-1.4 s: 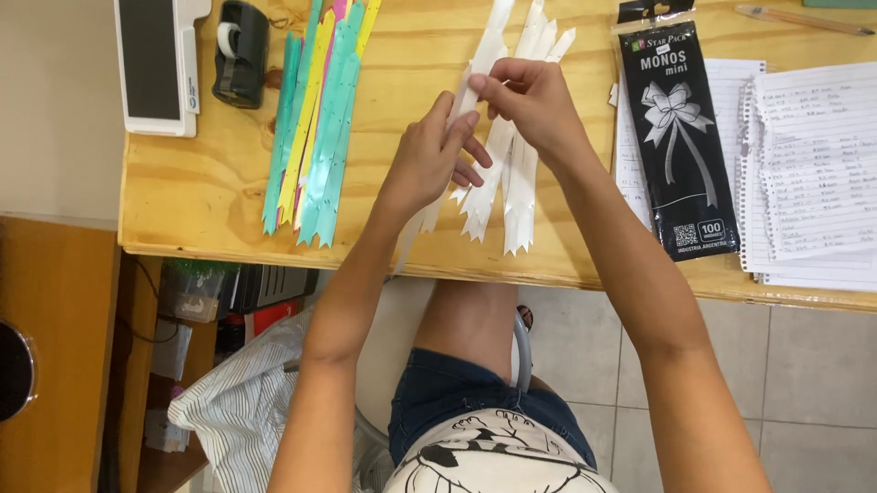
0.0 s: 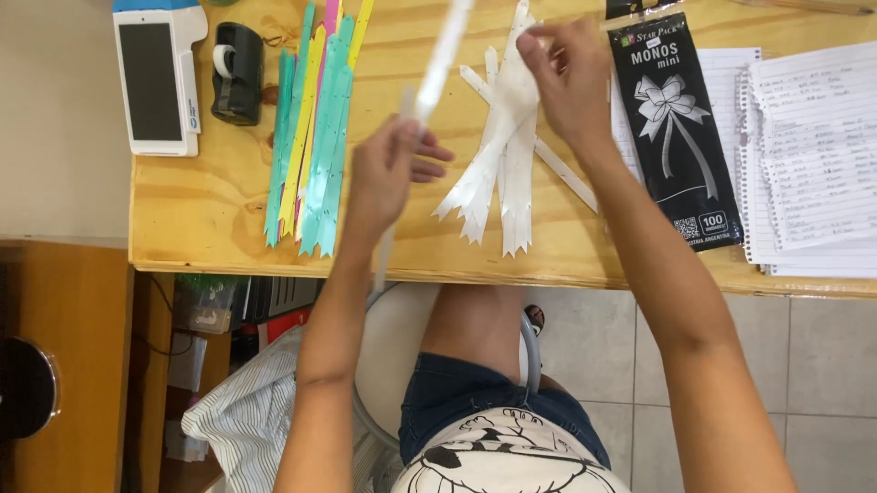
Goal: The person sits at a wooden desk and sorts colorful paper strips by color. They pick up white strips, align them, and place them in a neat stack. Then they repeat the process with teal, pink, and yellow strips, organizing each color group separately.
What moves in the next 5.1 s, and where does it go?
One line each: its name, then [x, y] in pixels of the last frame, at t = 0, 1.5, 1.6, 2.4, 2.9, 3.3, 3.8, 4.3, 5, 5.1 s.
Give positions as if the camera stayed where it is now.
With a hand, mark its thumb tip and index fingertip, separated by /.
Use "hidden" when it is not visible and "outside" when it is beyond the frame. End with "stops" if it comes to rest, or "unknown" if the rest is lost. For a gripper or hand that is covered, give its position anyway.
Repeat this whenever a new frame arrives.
bundle of white strips: [507, 134] [523, 152] [520, 155] [510, 147] [503, 147] [505, 124] outside [512, 48] [514, 33] [520, 43]
left hand: [412, 123]/[431, 145] [498, 226]/[491, 190] [483, 231]/[477, 195] [438, 233]/[425, 218] [469, 192]/[465, 176] [487, 132]/[496, 111] outside/[540, 3] [559, 63]/[546, 59] [547, 93]/[552, 92] [533, 99]/[566, 91]
right hand: [513, 41]/[526, 39] [493, 163]/[552, 124] [495, 165]/[554, 121] [509, 159]/[523, 140] [496, 159]/[506, 144] [483, 164]/[486, 161] [466, 124]/[464, 107] [478, 109]/[471, 105] [473, 136]/[482, 144] [473, 151]/[496, 158]

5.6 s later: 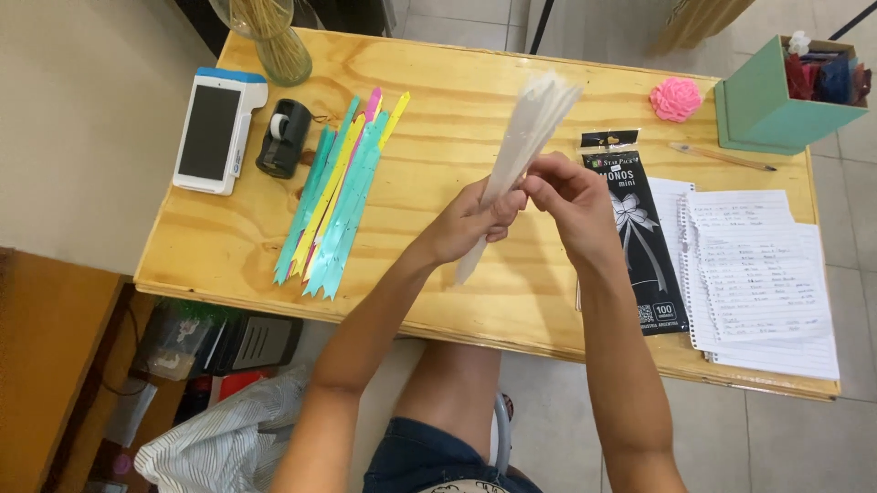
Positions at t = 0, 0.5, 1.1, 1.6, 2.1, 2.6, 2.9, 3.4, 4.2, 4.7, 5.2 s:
bundle of white strips: [508, 171] [454, 239] [488, 248] [477, 247] [483, 243] [489, 245] [487, 247] [498, 249] [492, 231] [491, 244] [483, 246]
left hand: [519, 194]/[522, 202] [501, 239]/[490, 226] [476, 260]/[479, 242] [473, 258]/[460, 260] [480, 257]/[463, 258] [481, 253]/[470, 242] [472, 257]/[465, 255] [483, 259]/[465, 260] [488, 224]/[480, 250] [479, 248]/[473, 240] [471, 252]/[471, 239]
right hand: [524, 183]/[520, 166] [509, 255]/[506, 199] [520, 262]/[524, 253] [504, 253]/[498, 235] [511, 246]/[507, 247] [487, 260]/[502, 228] [502, 254]/[508, 236] [548, 244]/[547, 235] [511, 239]/[523, 232] [502, 246]/[513, 239] [506, 232]/[509, 238]

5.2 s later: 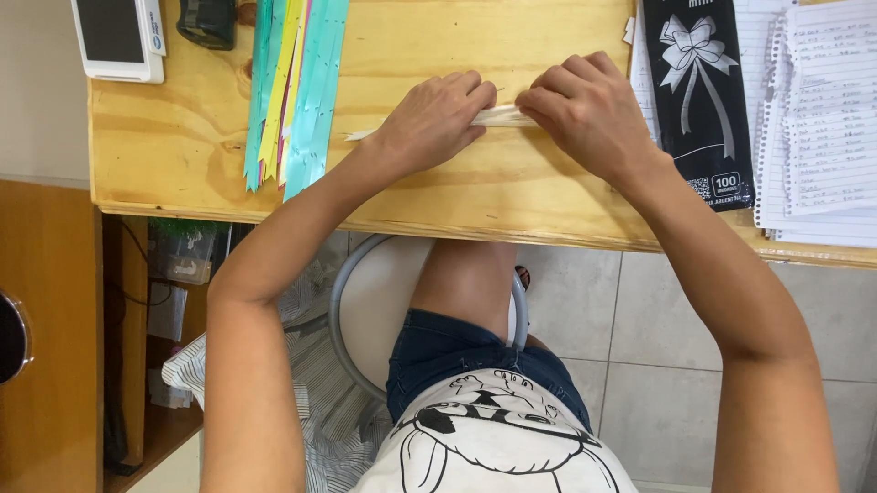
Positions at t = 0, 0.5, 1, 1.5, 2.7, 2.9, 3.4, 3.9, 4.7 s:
bundle of white strips: [493, 118] [494, 115] [495, 118] [495, 119] [486, 118] [488, 120] [490, 120] [467, 116] [478, 117]
left hand: [479, 126]/[478, 109] [480, 128]/[483, 100] [480, 125]/[485, 104] [491, 130]/[491, 107] [470, 125]/[479, 94] [469, 126]/[480, 97] [471, 120]/[474, 107] [296, 93]/[316, 57] [339, 96]/[358, 66]
right hand: [524, 94]/[528, 103] [519, 95]/[524, 96] [519, 125]/[524, 102] [507, 129]/[516, 99] [513, 92]/[516, 98] [514, 91]/[517, 98] [509, 126]/[507, 108] stops

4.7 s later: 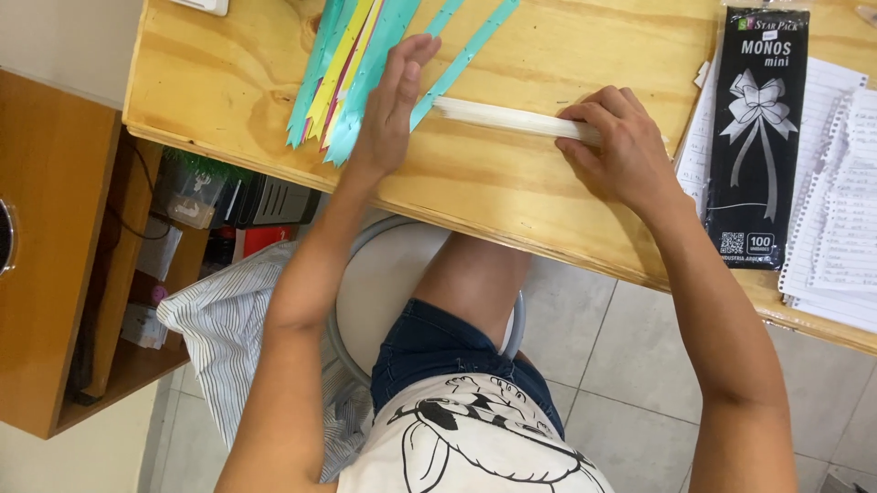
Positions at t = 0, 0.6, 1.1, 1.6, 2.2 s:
bundle of white strips: [534, 123] [537, 123] [547, 120] [563, 126] [561, 123]
left hand: [416, 70]/[436, 44] [378, 57]/[413, 22] [411, 59]/[460, 37] [483, 93]/[483, 51] [502, 126]/[509, 110]
right hand: [560, 141]/[562, 117] [560, 140]/[563, 114] [560, 139]/[563, 113] [563, 136]/[564, 119] [583, 140]/[589, 117]

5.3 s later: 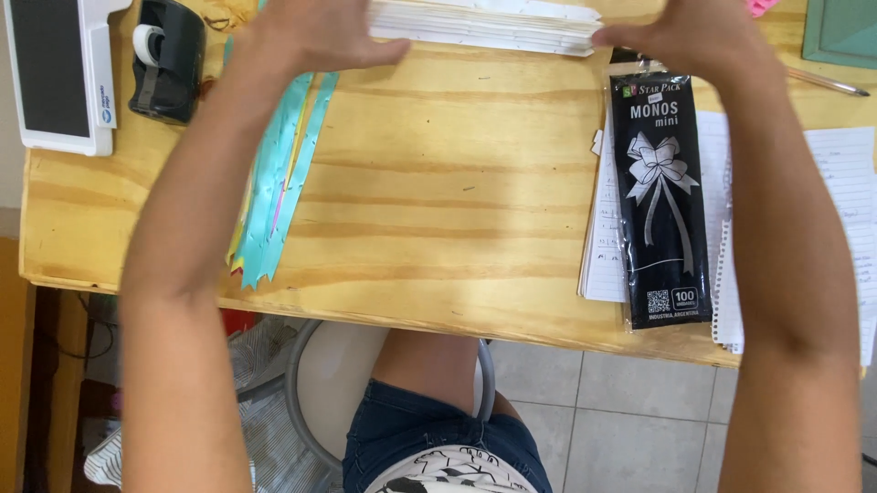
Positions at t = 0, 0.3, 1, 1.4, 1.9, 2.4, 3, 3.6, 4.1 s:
bunch of teal strips: [285, 171] [285, 171] [285, 171] [285, 171] [261, 180] [251, 295] [348, 253] [300, 263] [309, 214]
left hand: [406, 51]/[346, 35] [304, 110]/[301, 61] [318, 307]/[313, 292] [289, 301]/[282, 288] [203, 223]/[246, 223] [204, 308]/[230, 293] [257, 270]/[313, 229] [237, 276]/[250, 236] [217, 220]/[250, 193]

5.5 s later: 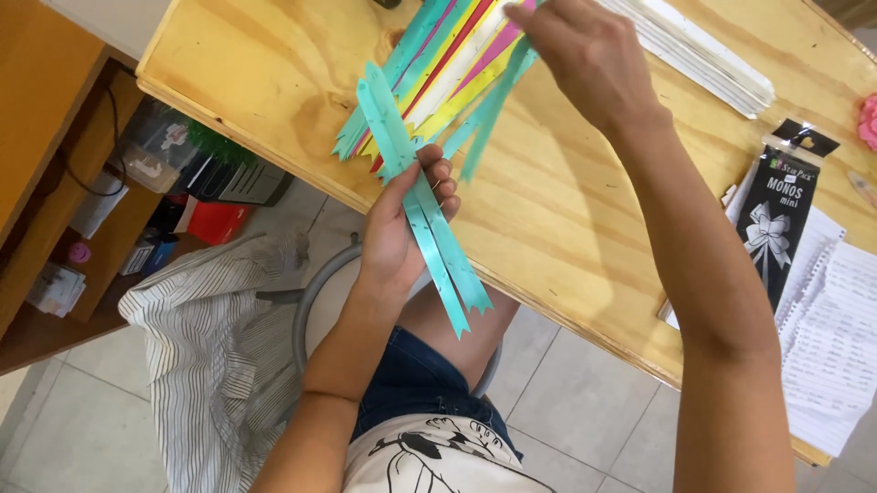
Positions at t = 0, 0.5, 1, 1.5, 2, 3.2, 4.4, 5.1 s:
bunch of teal strips: [418, 199] [437, 203] [435, 126] [476, 176] [425, 211] [472, 137] [426, 152] [347, 137]
left hand: [418, 164]/[438, 152] [443, 168]/[460, 157] [428, 82]/[445, 84] [471, 124]/[520, 116] [428, 182]/[438, 188] [476, 107]/[515, 108] [427, 112]/[458, 121] [350, 107]/[362, 138]
right hand: [537, 20]/[517, 10] [572, 43]/[579, 19] [529, 73]/[528, 84] [494, 122]/[507, 102] [488, 16]/outside [543, 62]/[561, 1] outside/[572, 11] [457, 101]/[459, 86]

